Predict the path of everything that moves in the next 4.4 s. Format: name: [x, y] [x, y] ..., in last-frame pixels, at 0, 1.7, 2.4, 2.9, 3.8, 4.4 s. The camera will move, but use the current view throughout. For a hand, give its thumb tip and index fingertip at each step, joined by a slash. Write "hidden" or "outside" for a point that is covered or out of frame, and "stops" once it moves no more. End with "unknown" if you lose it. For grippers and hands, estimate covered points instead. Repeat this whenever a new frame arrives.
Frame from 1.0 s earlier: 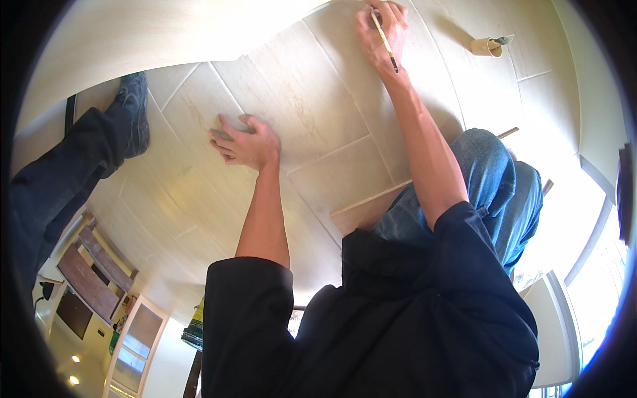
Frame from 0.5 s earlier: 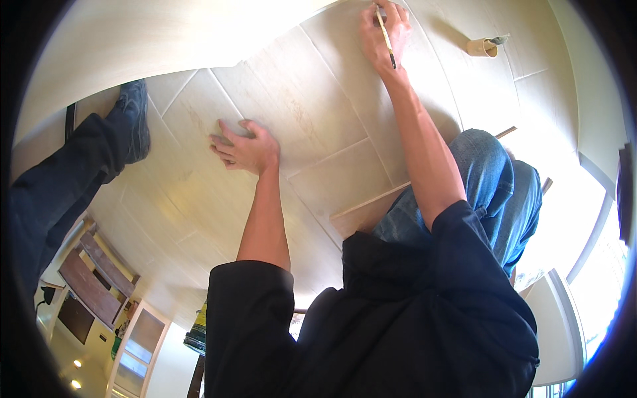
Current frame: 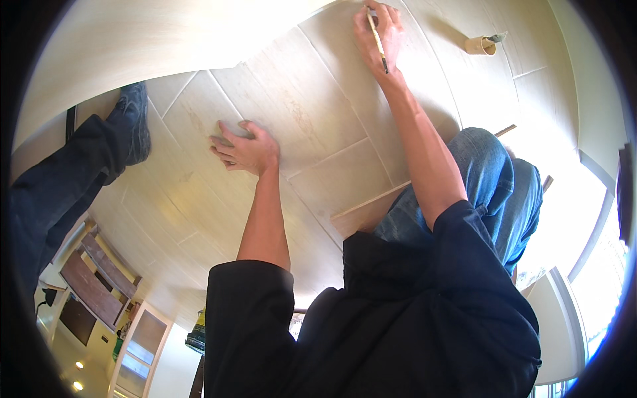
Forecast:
thin wooden paintbrush: [377, 40] [366, 52] [372, 62] [359, 41] [317, 151] [205, 135]
right hand: [359, 13]/[364, 2] [346, 23]/[348, 10] [350, 32]/[357, 23] [343, 23]/[347, 16] [301, 142]/[295, 128] [349, 21]/[350, 18]

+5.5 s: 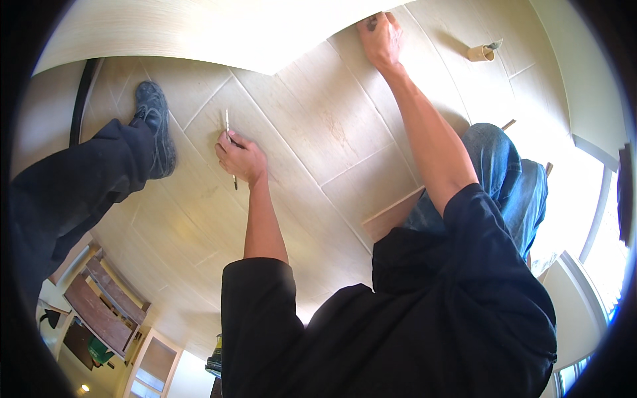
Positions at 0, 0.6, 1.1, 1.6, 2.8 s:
right hand: [361, 21]/[368, 19] [364, 25]/[365, 19] [367, 28]/[365, 18] [365, 27]/[367, 18] [371, 24]/[381, 21]

